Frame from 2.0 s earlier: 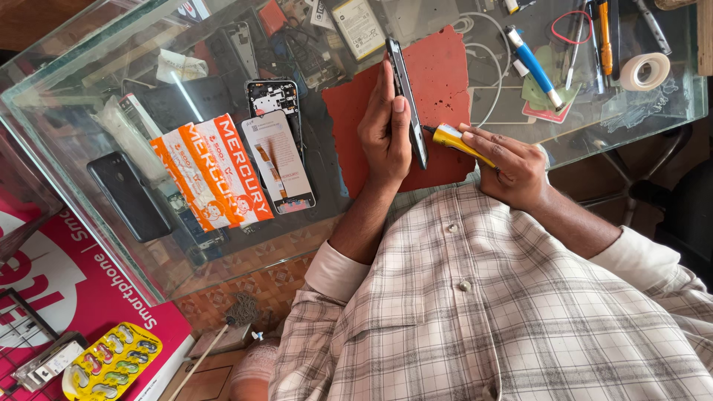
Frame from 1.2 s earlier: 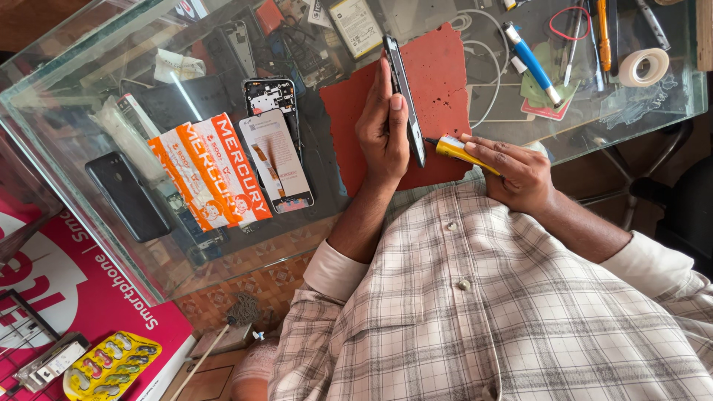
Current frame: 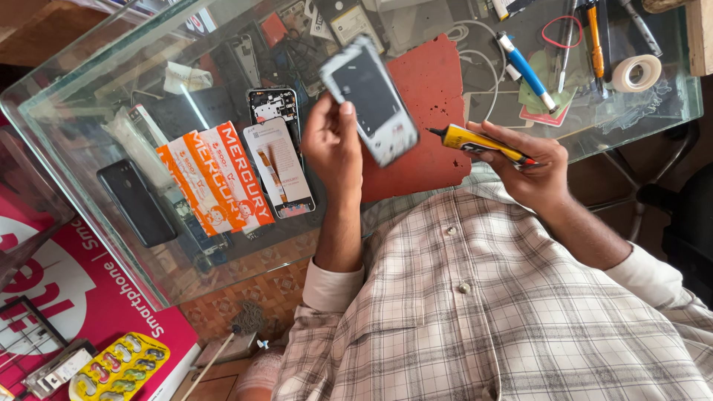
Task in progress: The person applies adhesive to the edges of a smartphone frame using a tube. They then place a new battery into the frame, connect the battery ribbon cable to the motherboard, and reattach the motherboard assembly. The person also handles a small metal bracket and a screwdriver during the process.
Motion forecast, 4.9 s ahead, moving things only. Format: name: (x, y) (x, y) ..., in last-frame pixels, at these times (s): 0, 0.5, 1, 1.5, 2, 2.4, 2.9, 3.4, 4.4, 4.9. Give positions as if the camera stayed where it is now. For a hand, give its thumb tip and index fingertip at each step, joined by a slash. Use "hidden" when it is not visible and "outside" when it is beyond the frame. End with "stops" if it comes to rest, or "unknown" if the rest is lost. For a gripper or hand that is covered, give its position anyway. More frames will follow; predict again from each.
smartphone mid-frame: (369, 100) (386, 119) (396, 127) (400, 127) (400, 128) (402, 127) (401, 127) (402, 127) (402, 127) (382, 137)
yellow adhesive tube: (486, 145) (464, 123) (456, 120) (456, 121) (457, 127) (459, 133) (461, 139) (463, 147) (466, 159) (524, 130)
left hand: (347, 104)/(340, 87) (392, 153)/(379, 148) (405, 160)/(391, 154) (409, 162)/(393, 157) (410, 161)/(395, 158) (411, 160)/(396, 158) (412, 160)/(396, 157) (413, 161)/(396, 156) (411, 162)/(396, 154) (318, 178)/(326, 128)
right hand: (483, 153)/(482, 124) (477, 133)/(467, 104) (473, 130)/(459, 106) (475, 134)/(461, 110) (479, 139)/(462, 115) (483, 147)/(464, 122) (472, 147)/(464, 127) (481, 154)/(465, 134) (478, 163)/(466, 145) (527, 138)/(525, 114)

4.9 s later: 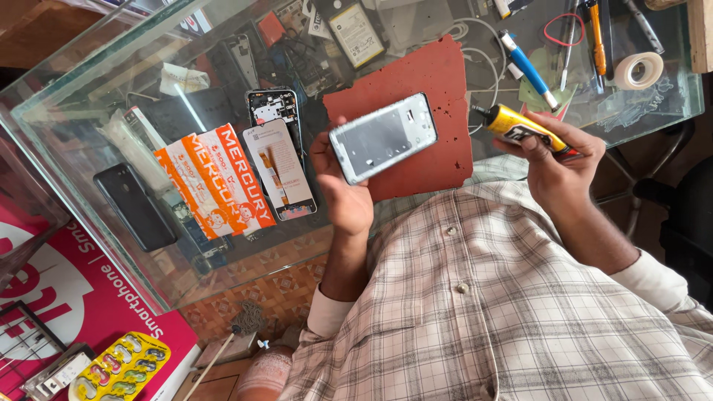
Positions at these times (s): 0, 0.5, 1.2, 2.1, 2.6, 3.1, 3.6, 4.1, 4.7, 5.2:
smartphone mid-frame: (383, 138) (388, 143) (401, 129) stops
yellow adhesive tube: (526, 130) (471, 131) (445, 101) (439, 98) (441, 105) (444, 114) (447, 122) (448, 131) (451, 141) (452, 147)
left hand: (320, 180)/(327, 129) (341, 143)/(349, 122) (389, 129)/(378, 100) (393, 124)/(383, 91) stops
right hand: (528, 138)/(526, 115) (473, 141)/(467, 119) (454, 110)/(449, 84) (455, 110)/(443, 84) (457, 117)/(446, 91) (468, 127)/(448, 100) (472, 134)/(449, 109) (469, 146)/(451, 119) (479, 155)/(454, 129) (480, 156)/(457, 136)

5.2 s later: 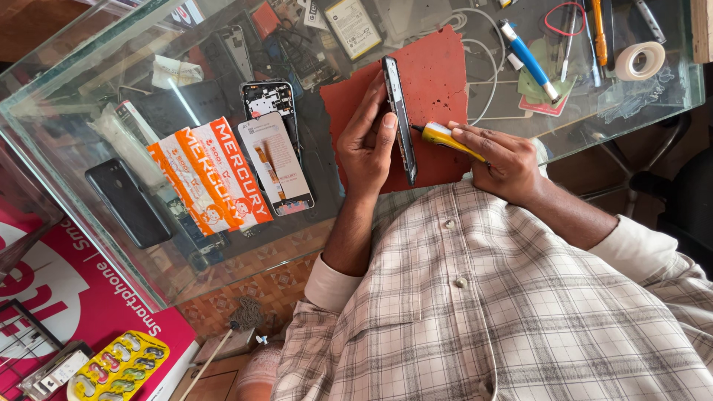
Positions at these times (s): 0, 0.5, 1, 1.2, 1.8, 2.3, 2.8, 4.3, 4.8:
smartphone mid-frame: (400, 120) (399, 119) (400, 118) (400, 119) (400, 118) (400, 119) (397, 120) (372, 100) (373, 100)
yellow adhesive tube: (452, 141) (455, 150) (457, 156) (458, 159) (460, 165) (462, 170) (474, 173) (459, 157) (460, 154)
left hand: (391, 116)/(380, 85) (390, 115)/(380, 82) (390, 114)/(380, 82) (391, 116)/(380, 85) (391, 115)/(380, 84) (392, 116)/(381, 85) (383, 118)/(379, 94) (354, 129)/(357, 117) (354, 128)/(358, 116)
right hand: (481, 150)/(457, 129) (476, 154)/(458, 137) (474, 155)/(458, 143) (474, 158)/(458, 146) (481, 167)/(462, 153) (484, 175)/(463, 158) (490, 177)/(471, 162) (467, 167)/(461, 141) (470, 163)/(463, 138)

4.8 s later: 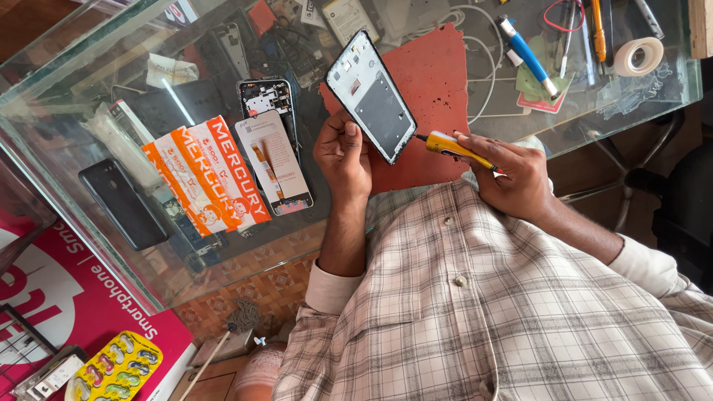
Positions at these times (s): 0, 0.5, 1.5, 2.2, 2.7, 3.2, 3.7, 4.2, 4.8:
smartphone mid-frame: (371, 97) (370, 97) (366, 95) (392, 112) (386, 88) (382, 90) (380, 119) stops
yellow adhesive tube: (459, 150) (460, 147) (472, 131) (514, 103) (530, 94) (522, 100) (423, 131) (403, 129) (431, 104)
left hand: (353, 126)/(356, 114) (352, 125)/(357, 117) (341, 125)/(349, 111) (278, 137)/(351, 82) (279, 130)/(336, 85) (282, 137)/(328, 77) (290, 137)/(362, 73) stops
right hand: (468, 159)/(462, 135) (470, 157)/(461, 132) (483, 139)/(477, 116) (513, 106)/(522, 83) (531, 98)/(533, 77) (518, 106)/(525, 84) (443, 138)/(429, 117) (426, 133)/(407, 116) (444, 106)/(439, 89)

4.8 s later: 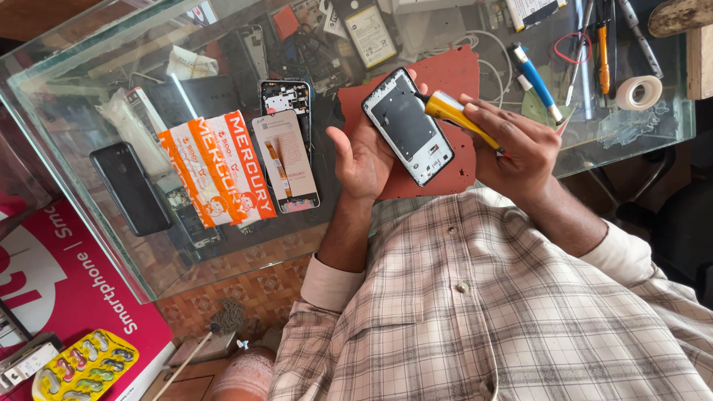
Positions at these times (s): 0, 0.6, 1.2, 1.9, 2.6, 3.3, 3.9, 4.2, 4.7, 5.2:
smartphone mid-frame: (408, 126) (400, 126) (398, 126) (403, 124) (408, 127) (409, 126) (403, 124) (402, 129) (403, 129) (409, 108)
yellow adhesive tube: (459, 117) (449, 142) (452, 167) (472, 168) (478, 146) (484, 156) (589, 71) (580, 30) (575, 58) (575, 58)
left hand: (321, 133)/(395, 86) (312, 122)/(387, 77) (316, 118)/(386, 78) (320, 115)/(390, 78) (325, 117)/(395, 81) (325, 117)/(395, 80) (317, 119)/(386, 79) (332, 115)/(381, 78) (365, 132)/(366, 82) (358, 105)/(376, 97)
right hand: (470, 121)/(470, 104) (467, 144)/(456, 129) (471, 168)/(456, 153) (490, 169)/(476, 157) (494, 151)/(484, 135) (500, 159)/(489, 143) (590, 89)/(596, 57) (573, 69)/(574, 35) (506, 111)/(508, 105) (495, 158)/(495, 156)

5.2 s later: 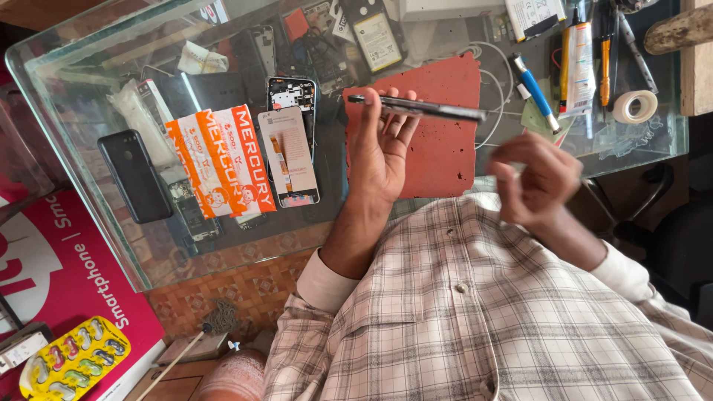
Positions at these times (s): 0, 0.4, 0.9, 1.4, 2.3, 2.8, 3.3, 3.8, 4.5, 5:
smartphone mid-frame: (416, 108) (419, 100) (426, 96) (424, 95) (204, 234) (203, 245) (199, 248) (290, 179) (407, 162) (408, 169)
replacement display panel with orange ribbon cable: (289, 157) (289, 157) (289, 157) (289, 157) (298, 154) (295, 158) (306, 163) (486, 175) (556, 147) (522, 167)
left hand: (366, 101)/(384, 96) (353, 108)/(382, 93) (363, 110)/(387, 89) (367, 119)/(373, 78) (191, 311)/(132, 255) (190, 315)/(136, 267) (180, 325)/(126, 266) (257, 235)/(218, 143) (376, 203)/(357, 108) (375, 217)/(358, 112)
right hand: (498, 158)/(497, 157) (456, 105)/(455, 109) (469, 89)/(469, 96) (459, 111)/(456, 105) (308, 183)/(292, 94) (306, 176)/(283, 101) (311, 165)/(301, 130) (492, 146)/(466, 132) (543, 216)/(570, 89) (519, 222)/(529, 123)

